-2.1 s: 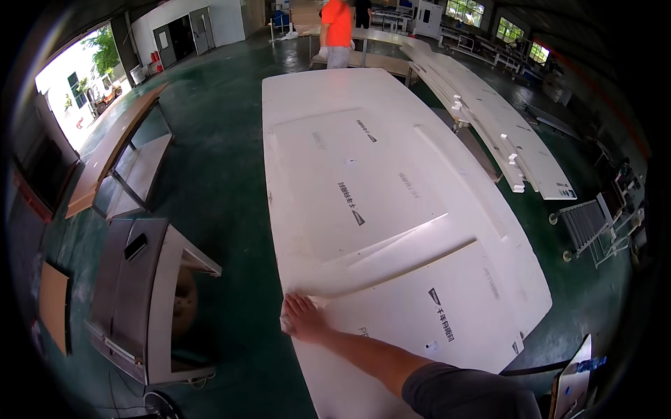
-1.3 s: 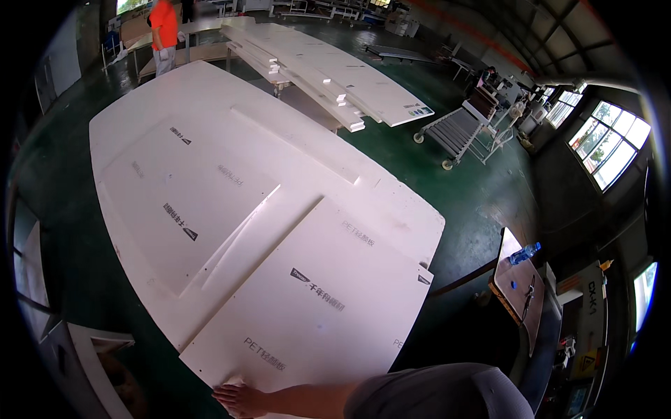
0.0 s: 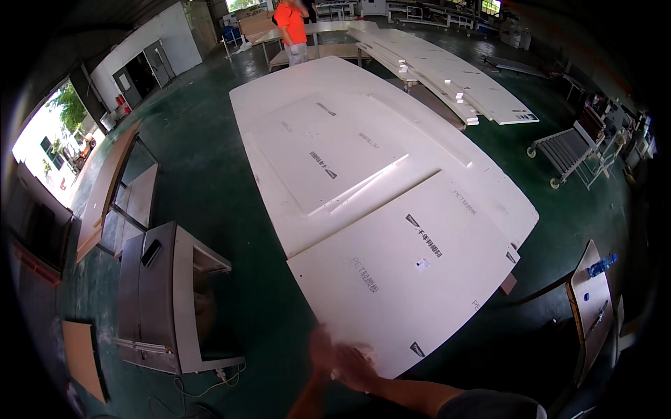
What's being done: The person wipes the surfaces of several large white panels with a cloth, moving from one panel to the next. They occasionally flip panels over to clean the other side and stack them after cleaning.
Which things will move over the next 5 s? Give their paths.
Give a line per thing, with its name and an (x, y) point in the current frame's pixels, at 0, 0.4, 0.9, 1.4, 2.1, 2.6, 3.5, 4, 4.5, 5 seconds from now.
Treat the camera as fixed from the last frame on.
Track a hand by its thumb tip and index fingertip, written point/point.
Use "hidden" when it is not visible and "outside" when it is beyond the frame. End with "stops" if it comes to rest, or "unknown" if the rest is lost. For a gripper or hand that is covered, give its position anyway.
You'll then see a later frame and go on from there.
white wiping cloth: (354, 358) (440, 336) (484, 299) (510, 271) (552, 242) (489, 289) (537, 221) (458, 274) (394, 239) (468, 215)
large white panel: (404, 270) (404, 270) (404, 270) (406, 273) (463, 243) (402, 184) (411, 268) (405, 287) (410, 295) (410, 295)
left hand: (328, 337)/(324, 327) (360, 334)/(341, 318) (345, 342)/(326, 323) (425, 346)/(432, 325) (418, 298)/(426, 276) (367, 117)/(343, 131) (363, 224)/(349, 235) (357, 291)/(342, 281) (365, 311)/(343, 301) unknown
right hand: (334, 374)/(335, 358) (421, 345)/(434, 321) (469, 309)/(478, 284) (501, 273)/(512, 256) (565, 228)/(554, 224) (499, 271)/(488, 273) (535, 213)/(534, 218) (448, 285)/(447, 263) (378, 251)/(383, 227) (450, 215)/(463, 200)

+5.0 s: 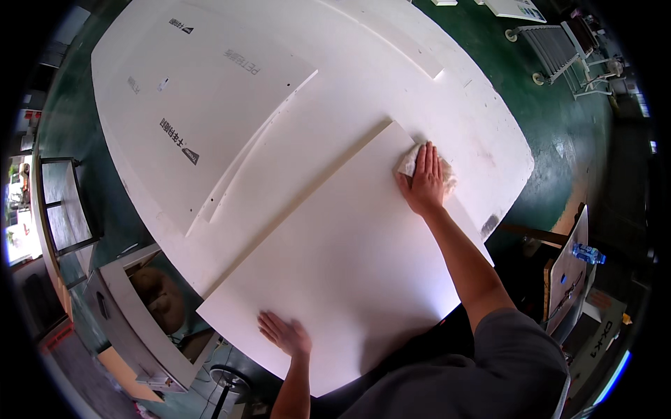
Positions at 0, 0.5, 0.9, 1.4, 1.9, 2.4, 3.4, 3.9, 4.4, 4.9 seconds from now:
white wiping cloth: (427, 170) (390, 123) (344, 183) (313, 191) (250, 331) (205, 285) (298, 367) (319, 375) (353, 366) (366, 349)
right hand: (395, 167)/(419, 140) (360, 138)/(379, 106) (320, 201)/(325, 165) (288, 199)/(296, 167) (251, 345)/(229, 325) (205, 302)/(186, 282) (279, 362)/(259, 347) (323, 387)/(303, 375) (356, 385)/(335, 376) (368, 365)/(357, 352)

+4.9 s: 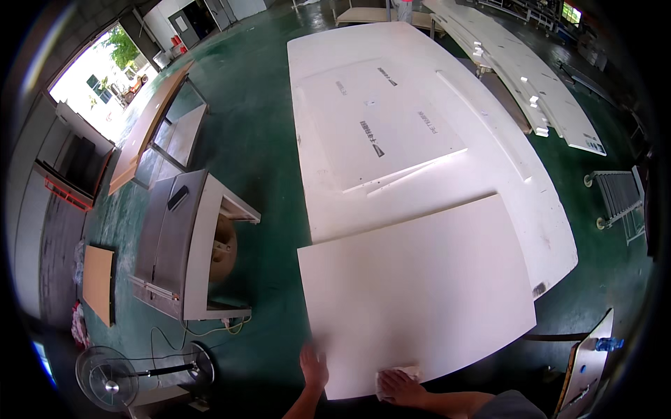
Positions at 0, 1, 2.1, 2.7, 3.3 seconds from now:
white wiping cloth: (397, 381) (520, 321) (347, 389) (508, 327) (501, 242)
left hand: (325, 353)/(314, 343) (367, 300)/(349, 283) (373, 288)/(354, 273) (365, 296)/(348, 280) (367, 304)/(350, 288)
right hand: (389, 400)/(386, 382) (506, 320)/(527, 310) (327, 396)/(334, 376) (491, 324)/(512, 314) (485, 237)/(504, 230)

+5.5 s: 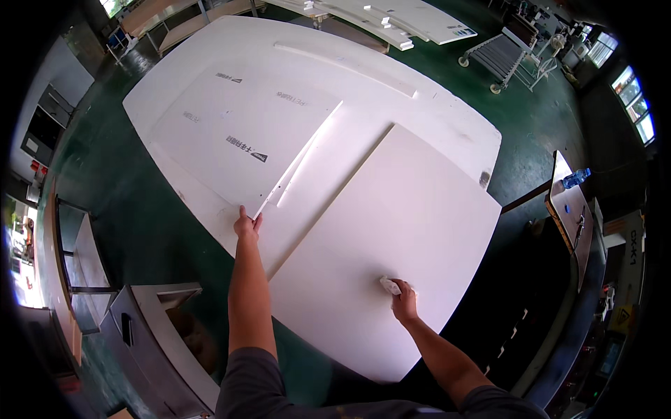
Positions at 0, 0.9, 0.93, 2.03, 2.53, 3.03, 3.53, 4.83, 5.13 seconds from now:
white wiping cloth: (392, 286) (397, 302) (407, 304) (546, 230) (572, 176) (583, 162) (579, 178) (469, 280) (489, 235)
white panel with drilled holes: (241, 136) (323, 210) (328, 216) (399, 248) stops
left hand: (239, 206)/(250, 210) (297, 294)/(307, 285) (284, 293)/(293, 283) (405, 297)/(399, 294) (422, 287)/(406, 281) (412, 279)/(399, 276) (416, 288)/(403, 288) (366, 252)/(345, 243) (373, 256)/(350, 247)
right hand: (391, 290)/(385, 283) (396, 290)/(395, 288) (407, 291)/(404, 289) (564, 224)/(550, 213) (573, 178)/(573, 168) (582, 164)/(582, 166) (575, 178)/(575, 178) (455, 297)/(454, 269) (470, 232)/(484, 211)

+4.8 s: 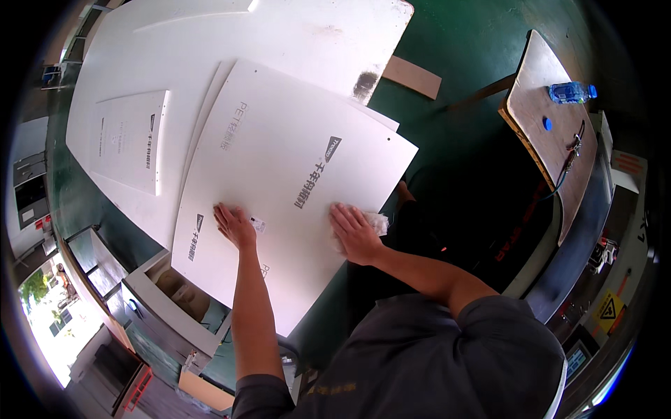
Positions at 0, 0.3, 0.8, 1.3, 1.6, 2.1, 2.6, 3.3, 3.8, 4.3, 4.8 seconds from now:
white wiping cloth: (360, 226) (393, 163) (379, 133) (290, 94) (223, 152) (245, 85) (190, 228) (181, 252) (258, 296) (270, 304) (291, 317)
left hand: (237, 207)/(219, 203) (241, 212)/(220, 208) (249, 218)/(226, 215) (256, 220)/(234, 217) (257, 220)/(234, 215) (262, 221)/(237, 216) (271, 228)/(247, 220) (317, 316)/(320, 316) (314, 317)/(316, 314) (296, 333)/(303, 317) (294, 337)/(300, 315)
right hand: (340, 247)/(331, 216) (363, 160)/(382, 129) (357, 139)/(369, 104) (273, 106)/(271, 72) (214, 177)/(202, 153) (232, 104)/(227, 74) (189, 248)/(172, 228) (184, 267)/(168, 255) (267, 307)/(249, 301) (277, 310)/(256, 308) (302, 331)/(281, 326)

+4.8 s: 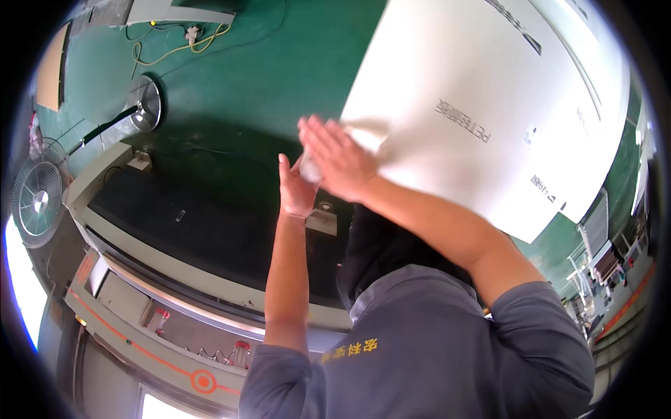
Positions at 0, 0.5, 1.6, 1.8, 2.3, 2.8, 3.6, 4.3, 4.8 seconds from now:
white wiping cloth: (341, 149) (480, 218) (502, 256) (488, 258) (485, 204) (532, 205) (537, 209) (505, 202) (569, 137)
white panel with drilled holes: (477, 110) (477, 110) (627, 122) (575, 42) (467, 73) (501, 103) stops
left hand: (275, 155)/(316, 145) (424, 200)/(439, 159) unknown
right hand: (315, 172)/(305, 133) (466, 216)/(479, 197) (511, 262)/(512, 245) (501, 263)/(501, 244) (477, 199)/(497, 188) (541, 185)/(545, 201) (543, 187)/(546, 204) (501, 190)/(511, 195) (566, 117)/(576, 128)

